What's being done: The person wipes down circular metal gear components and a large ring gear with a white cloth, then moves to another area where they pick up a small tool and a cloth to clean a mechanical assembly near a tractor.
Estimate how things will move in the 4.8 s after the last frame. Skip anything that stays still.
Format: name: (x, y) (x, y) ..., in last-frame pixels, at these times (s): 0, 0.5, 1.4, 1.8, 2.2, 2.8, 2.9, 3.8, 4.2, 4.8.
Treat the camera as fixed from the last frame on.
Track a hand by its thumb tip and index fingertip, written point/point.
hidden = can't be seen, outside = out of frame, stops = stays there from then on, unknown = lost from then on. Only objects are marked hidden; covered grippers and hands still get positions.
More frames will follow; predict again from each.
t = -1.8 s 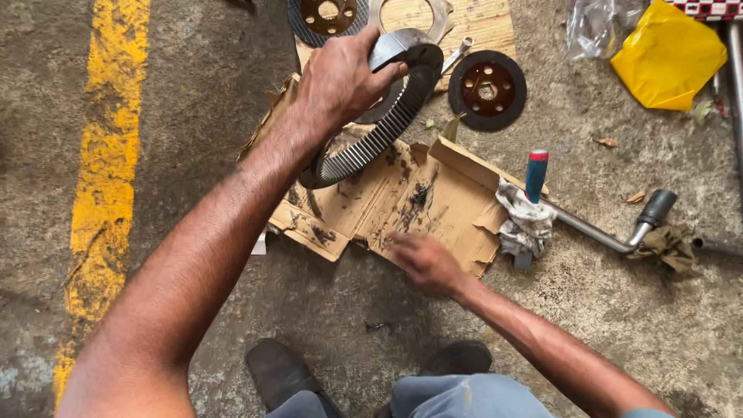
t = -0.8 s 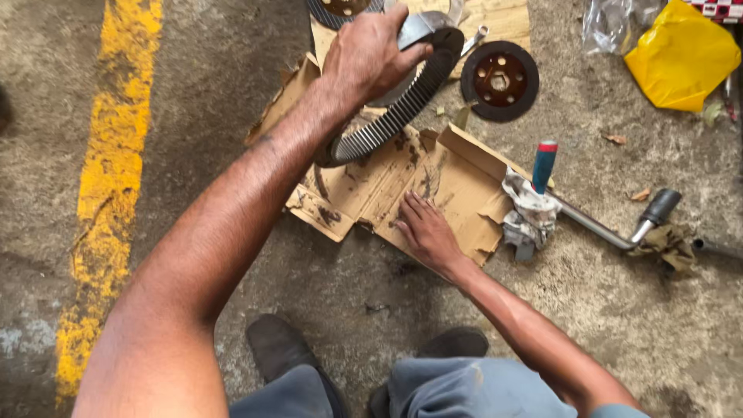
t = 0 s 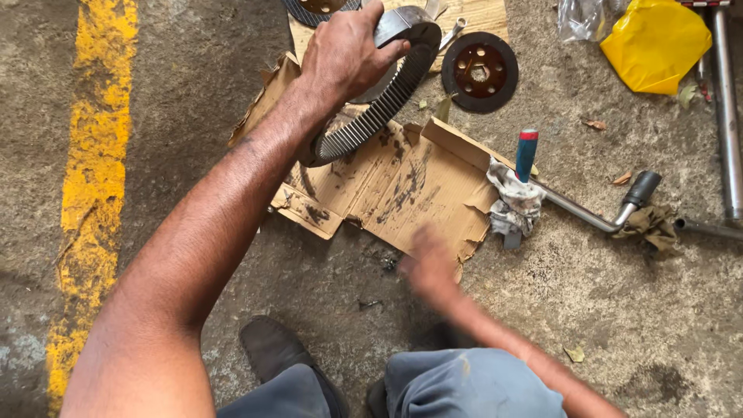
large metal ring gear: (375, 91) (370, 97) (392, 74) (396, 66) (394, 77) (351, 84) (356, 77) (365, 92) (360, 93) (368, 71)
stained white cloth: (514, 203) (514, 203) (514, 203) (514, 203) (514, 203) (514, 203) (501, 191) (549, 139) (406, 3) outside
scraper with teal and red handle: (524, 175) (524, 175) (524, 175) (524, 175) (524, 175) (524, 175) (519, 174) (532, 156) stops
left hand: (405, 46)/(376, 25) (409, 50)/(378, 37) (427, 26)/(405, 24) (433, 24)/(409, 14) (428, 31)/(405, 17) (381, 18)/(355, 7) (377, 13)/(354, 14) (380, 20)/(358, 41) outside/(362, 42) outside/(366, 18)
right hand: (401, 265)/(410, 237) (388, 230)/(387, 210) (288, 201)/(286, 182) (262, 199)/(254, 187) (358, 186)/(359, 170) (491, 192)/(495, 182) (514, 187)/(522, 179) (575, 97)/(569, 85) (398, 48)/(394, 32) (406, 30)/(424, 9)

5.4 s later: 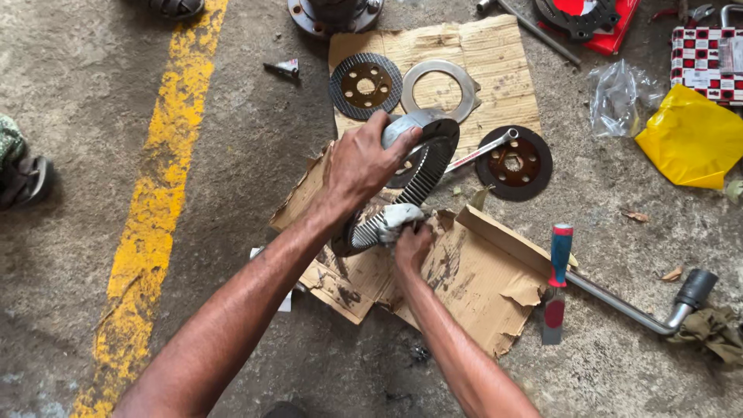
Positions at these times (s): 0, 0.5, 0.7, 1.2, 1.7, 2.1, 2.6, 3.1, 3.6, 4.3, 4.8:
large metal ring gear: (397, 183) (394, 180) (395, 183) (385, 180) (392, 173) (381, 178) (387, 175) (392, 184) stops
stained white cloth: (398, 219) (369, 235) (368, 242) (456, 257) (348, 234) (477, 257) (423, 257) (403, 268) (424, 259) stops
left hand: (414, 131)/(390, 140) (419, 133)/(391, 136) (413, 130)/(388, 134) (401, 119)/(378, 122) (405, 113)/(379, 105) (401, 122)/(380, 122) (413, 146)/(397, 139) (419, 154)/(400, 152) (422, 154)/(404, 145) (431, 152)/(411, 146) (433, 157)/(414, 147)
right hand: (411, 218)/(407, 215) (374, 238)/(367, 230) (386, 234)/(369, 224) (472, 217)/(463, 199) (346, 246)/(344, 239) (491, 235)/(472, 227) (355, 205)/(356, 198) (384, 235)/(388, 239) (371, 219)/(375, 215) (367, 208)/(372, 204) (365, 207)/(365, 204)

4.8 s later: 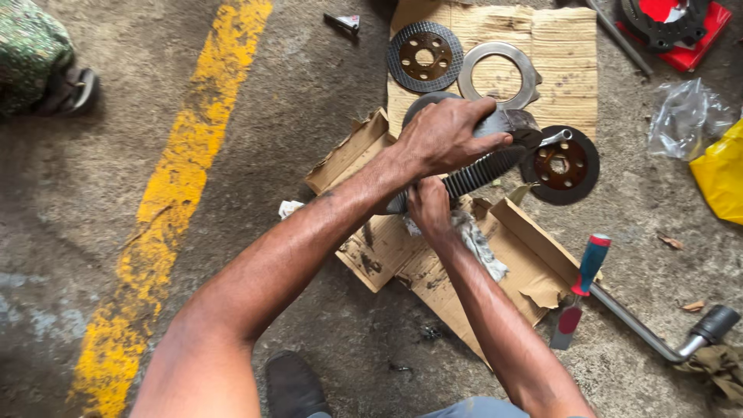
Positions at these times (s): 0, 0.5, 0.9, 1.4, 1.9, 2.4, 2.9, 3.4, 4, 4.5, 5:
large metal ring gear: (461, 160) (457, 158) (459, 155) (458, 153) (452, 152) (458, 156) (452, 155) (446, 153) stops
stained white cloth: (476, 242) (431, 225) (470, 242) (472, 241) (436, 243) (472, 244) (466, 241) (425, 245) (431, 235) (429, 238) (439, 236)
left hand: (507, 137)/(483, 125) (498, 133)/(469, 123) (498, 136)/(470, 126) (496, 134)/(472, 123) (488, 137)/(460, 126) stops
right hand: (410, 182)/(409, 179) (424, 192)/(419, 191) (405, 189)/(411, 181) (406, 195)/(404, 195) (426, 211)/(420, 213) (412, 176)/(414, 163) (412, 175)/(414, 171) (421, 211)/(415, 216) (420, 178)/(424, 169) (421, 193)/(408, 176) (442, 194)/(435, 192)

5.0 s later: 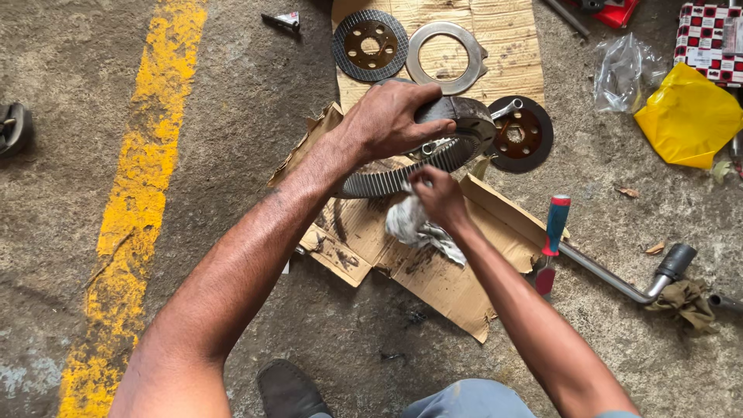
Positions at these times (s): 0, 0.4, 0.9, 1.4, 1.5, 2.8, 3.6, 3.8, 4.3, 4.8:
stained white cloth: (418, 226) (406, 224) (443, 237) (418, 222) (409, 220) (417, 222) (417, 228) (405, 220) (412, 222) (407, 228)
left hand: (453, 125)/(430, 116) (455, 128)/(433, 115) (458, 130)/(434, 120) (452, 126)/(430, 113) (454, 124)/(432, 110) (452, 119)/(429, 109) (452, 116)/(435, 107) (454, 115)/(436, 105) (458, 117)/(437, 108) (460, 116)/(444, 101)
right hand: (418, 184)/(411, 182) (394, 174)/(399, 173) (395, 191)/(391, 185) (416, 179)/(413, 181) (401, 165)/(402, 161) (410, 169)/(410, 173) (406, 178)/(413, 188) (408, 181)/(403, 176) (408, 168)/(414, 171) (404, 178)/(401, 177)

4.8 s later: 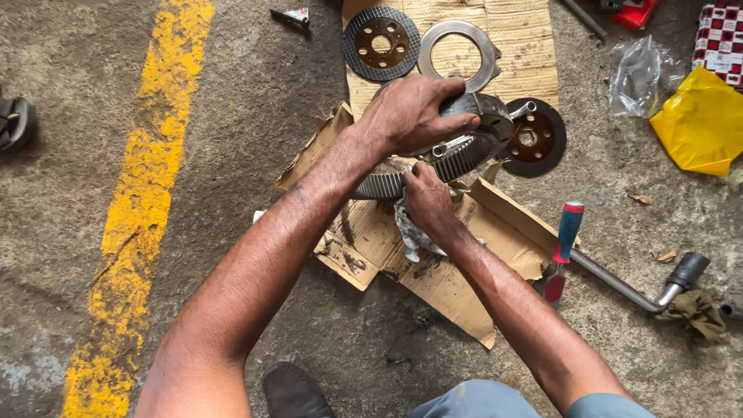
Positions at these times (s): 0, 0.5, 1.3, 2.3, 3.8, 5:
large metal ring gear: (432, 146) (431, 148) (420, 141) (423, 151) (447, 155) (434, 165)
stained white cloth: (416, 230) (431, 237) (425, 242) (437, 215) (376, 192) (424, 172)
left hand: (475, 119)/(458, 104) (470, 120)/(452, 109) (456, 110)/(432, 103) (464, 120)/(441, 116) (485, 131)/(459, 118) (474, 125)/(453, 114)
right hand: (412, 180)/(409, 179) (424, 197)/(422, 204) (419, 208)/(420, 216) (452, 187)/(444, 145) (368, 198)/(358, 172) (462, 143)/(458, 127)

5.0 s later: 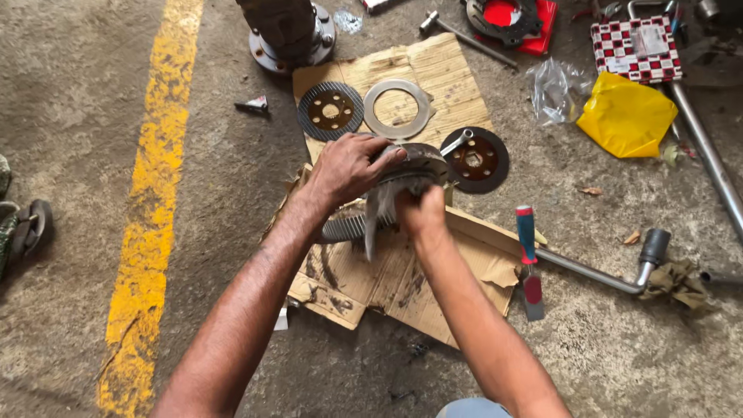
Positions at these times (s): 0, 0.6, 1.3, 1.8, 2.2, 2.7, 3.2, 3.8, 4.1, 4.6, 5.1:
large metal ring gear: (377, 193) (381, 186) (381, 173) (380, 171) (374, 171) (379, 203) (364, 214) (357, 213) (355, 206) (355, 214) (355, 213)
stained white cloth: (389, 203) (400, 188) (422, 190) (444, 180) (419, 221) (513, 202) (387, 225) (370, 173) (369, 246) (403, 190) (392, 184)
left hand: (401, 155)/(389, 149) (405, 163)/(384, 160) (415, 143)/(403, 122) (418, 141)/(402, 129) (423, 144)/(408, 124) (415, 163)/(399, 170) (357, 136)/(323, 114) (358, 147)/(338, 119) (360, 142)/(338, 113) (362, 150)/(342, 123) (364, 149)/(343, 121)
right hand: (418, 173)/(412, 160) (429, 185)/(424, 171) (398, 205)/(383, 179) (416, 185)/(406, 160) (438, 242)/(436, 236) (526, 213)/(513, 204) (392, 237)/(378, 222) (375, 181)/(368, 175) (356, 271)/(355, 267) (406, 184)/(407, 177) (399, 160)/(403, 162)

